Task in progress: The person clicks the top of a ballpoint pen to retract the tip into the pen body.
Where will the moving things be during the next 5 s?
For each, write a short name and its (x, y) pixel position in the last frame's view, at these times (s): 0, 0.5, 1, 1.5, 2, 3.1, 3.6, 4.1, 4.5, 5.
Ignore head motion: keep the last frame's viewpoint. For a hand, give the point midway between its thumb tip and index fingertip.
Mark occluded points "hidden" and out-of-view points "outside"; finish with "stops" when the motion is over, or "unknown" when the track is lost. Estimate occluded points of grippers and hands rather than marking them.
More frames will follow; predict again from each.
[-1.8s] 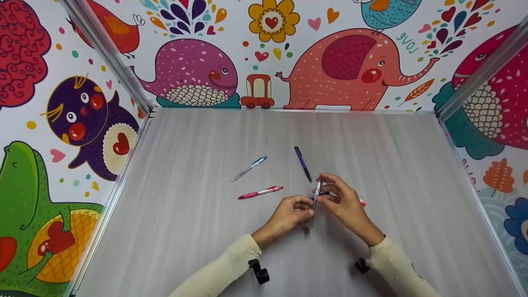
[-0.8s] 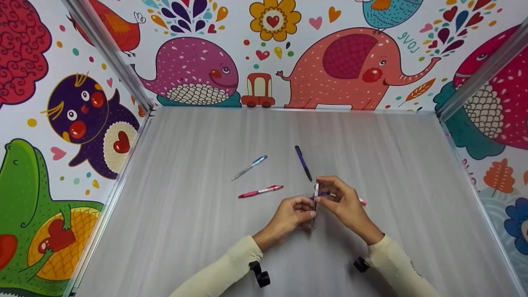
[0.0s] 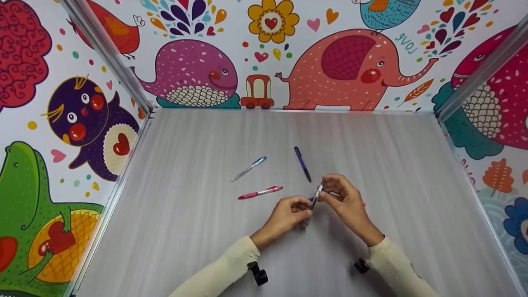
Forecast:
clear gray ballpoint pen with white label: (314, 200) (310, 196) (307, 196) (308, 197) (313, 195) (342, 183) (347, 185) stops
left hand: (312, 214) (303, 207) (299, 203) (301, 204) (307, 200) (302, 183) (303, 179) (304, 175) (304, 173) (302, 168)
right hand: (320, 191) (323, 192) (323, 198) (322, 203) (326, 201) (351, 192) (358, 193) stops

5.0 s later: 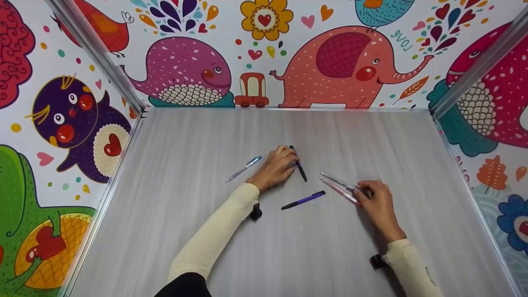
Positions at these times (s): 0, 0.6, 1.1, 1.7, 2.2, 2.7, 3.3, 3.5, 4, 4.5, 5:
purple ballpoint pen with black grip: (299, 163) (298, 164) (296, 166) (295, 168) (293, 169) (299, 175) (303, 185) (307, 188) (313, 195) (309, 195) (309, 191)
left hand: (297, 167) (297, 164) (295, 167) (291, 170) (288, 173) (294, 179) (298, 191) (301, 196) (314, 203) (316, 203) (313, 199)
right hand: (356, 192) (356, 192) (356, 193) (357, 193) (354, 194) (336, 196) (323, 198) (320, 197) (310, 198) stops

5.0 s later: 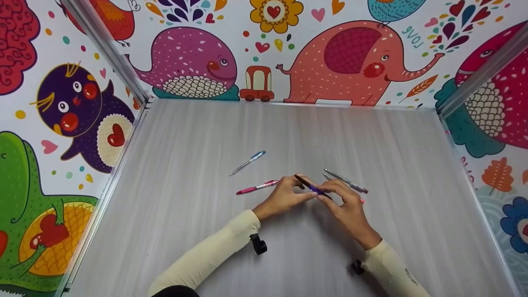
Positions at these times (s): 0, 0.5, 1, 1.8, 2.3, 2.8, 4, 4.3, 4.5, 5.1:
purple ballpoint pen with black grip: (314, 187) (314, 189) (320, 192) (316, 204) (315, 203) (313, 202) (311, 199) stops
left hand: (317, 195) (314, 193) (307, 194) (312, 216) (315, 216) (313, 215) (312, 211) stops
right hand: (317, 197) (320, 198) (326, 199) (319, 197) (316, 191) (315, 191) (312, 187) stops

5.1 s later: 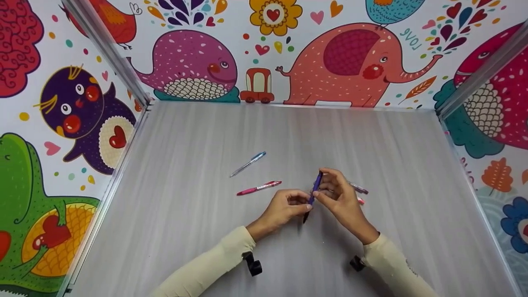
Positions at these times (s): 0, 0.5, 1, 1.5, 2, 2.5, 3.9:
purple ballpoint pen with black grip: (313, 197) (309, 194) (306, 189) (305, 186) (304, 178) stops
left hand: (312, 208) (307, 204) (300, 195) (295, 191) (293, 183) stops

